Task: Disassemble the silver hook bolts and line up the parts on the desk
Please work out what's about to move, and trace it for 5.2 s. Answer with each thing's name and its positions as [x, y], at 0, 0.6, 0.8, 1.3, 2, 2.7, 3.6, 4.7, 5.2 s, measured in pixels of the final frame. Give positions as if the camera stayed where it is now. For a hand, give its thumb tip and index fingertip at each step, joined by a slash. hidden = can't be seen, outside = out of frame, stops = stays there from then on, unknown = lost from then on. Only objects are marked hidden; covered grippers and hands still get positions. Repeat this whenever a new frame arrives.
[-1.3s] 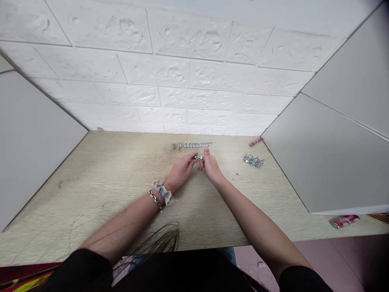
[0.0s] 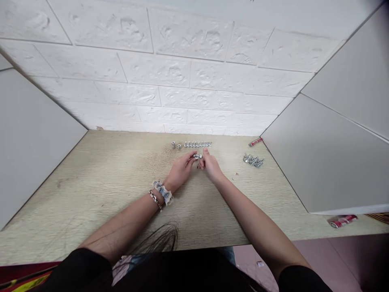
silver hook bolt: [196, 157] [196, 157] [196, 157] [193, 156] [194, 156] [191, 158] stops
left hand: [194, 159]/[197, 153] [194, 159]/[197, 152] [194, 159]/[197, 153] [193, 156]/[195, 152] [195, 155]/[193, 158] [194, 158]/[195, 159] [195, 160]/[195, 164] [197, 159]/[192, 158] [199, 162]/[197, 158]
right hand: [204, 147]/[202, 164] [205, 147]/[202, 163] [201, 148]/[201, 164] [196, 153]/[197, 153] [198, 155]/[195, 152] [196, 154]/[197, 161] [184, 145]/[177, 146] [187, 155]/[193, 161] [192, 160]/[196, 165]

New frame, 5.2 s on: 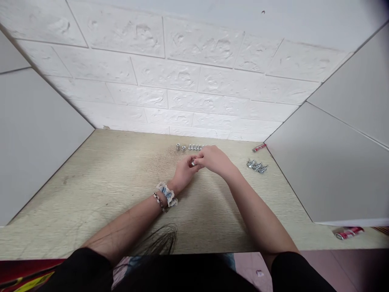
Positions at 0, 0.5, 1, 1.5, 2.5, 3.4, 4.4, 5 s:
silver hook bolt: [193, 162] [195, 161] [188, 159] [187, 160] [190, 163] [218, 149] stops
left hand: [204, 165]/[201, 161] [198, 167]/[203, 159] [198, 157]/[196, 154] [198, 157]/[196, 155] [197, 165]/[199, 157] [201, 163]/[196, 150] [195, 161]/[198, 158] [187, 162]/[195, 156]
right hand: [197, 162]/[201, 168] [196, 165]/[198, 169] [203, 162]/[200, 161] [202, 162]/[200, 163] [197, 162]/[195, 166] [221, 148]/[218, 151] [221, 146]/[218, 144] [199, 163]/[196, 157]

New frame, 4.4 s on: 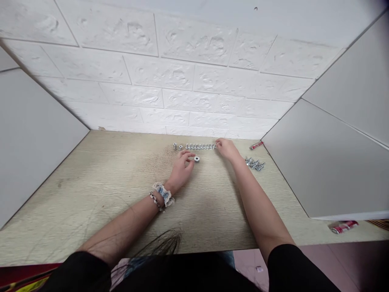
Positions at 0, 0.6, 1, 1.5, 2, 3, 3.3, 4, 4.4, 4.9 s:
round silver flange nut: [197, 159] [197, 159] [196, 160] [195, 159] [195, 158] [193, 156] [191, 155] [188, 154] [189, 155] [192, 155]
left hand: [192, 161]/[195, 157] [184, 161]/[192, 156] [186, 161]/[194, 158] [187, 161]/[194, 159] [186, 160]/[192, 156] [190, 155]/[194, 155] [191, 157]/[195, 159] [186, 152]/[191, 151] [187, 152]/[193, 153] [190, 155]/[194, 156]
right hand: [218, 145]/[215, 143] [197, 162]/[193, 157] [197, 162]/[194, 162] [197, 162]/[194, 163] [197, 164]/[194, 162] [193, 157]/[189, 159] [191, 157]/[186, 154] [191, 156]/[184, 150] [191, 158]/[184, 150] [193, 160]/[188, 159]

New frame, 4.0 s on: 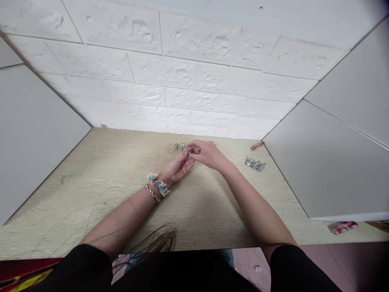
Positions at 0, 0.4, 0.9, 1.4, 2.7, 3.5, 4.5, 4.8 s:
round silver flange nut: [190, 152] [191, 153] [194, 154] [194, 155] [192, 155] [192, 157] [191, 153] [194, 143]
left hand: [188, 151]/[193, 150] [189, 151]/[195, 152] [192, 153]/[196, 154] [194, 156]/[197, 155] [189, 152]/[195, 155] [192, 155]/[195, 157] [187, 149]/[197, 153] [191, 153]/[202, 164]
right hand: [193, 155]/[186, 148] [193, 157]/[186, 149] [194, 159]/[190, 157] [196, 161]/[193, 161] [193, 158]/[191, 160] [192, 161]/[192, 162] [192, 155]/[193, 159] [193, 147]/[193, 150]

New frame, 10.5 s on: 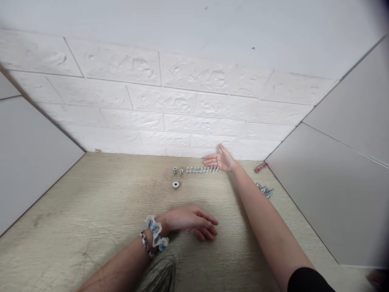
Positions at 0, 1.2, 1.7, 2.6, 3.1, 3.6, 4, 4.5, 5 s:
silver hook bolt: hidden hidden hidden hidden [261, 188] [204, 188] [203, 190] [203, 192] [202, 195]
left hand: [215, 229]/[218, 227] [215, 230]/[219, 226] [215, 230]/[219, 226] [214, 229]/[219, 224] [214, 229]/[218, 224] [202, 189]/[207, 191] [205, 191]/[208, 190] [208, 196]/[209, 198] [208, 196]/[207, 201]
right hand: [220, 144]/[205, 159] [214, 147]/[202, 161] [215, 147]/[203, 161] [262, 157]/[252, 157] [256, 186]/[255, 187] [210, 186]/[209, 187] [206, 187]/[206, 187] [204, 192]/[203, 199] [203, 199]/[197, 195]

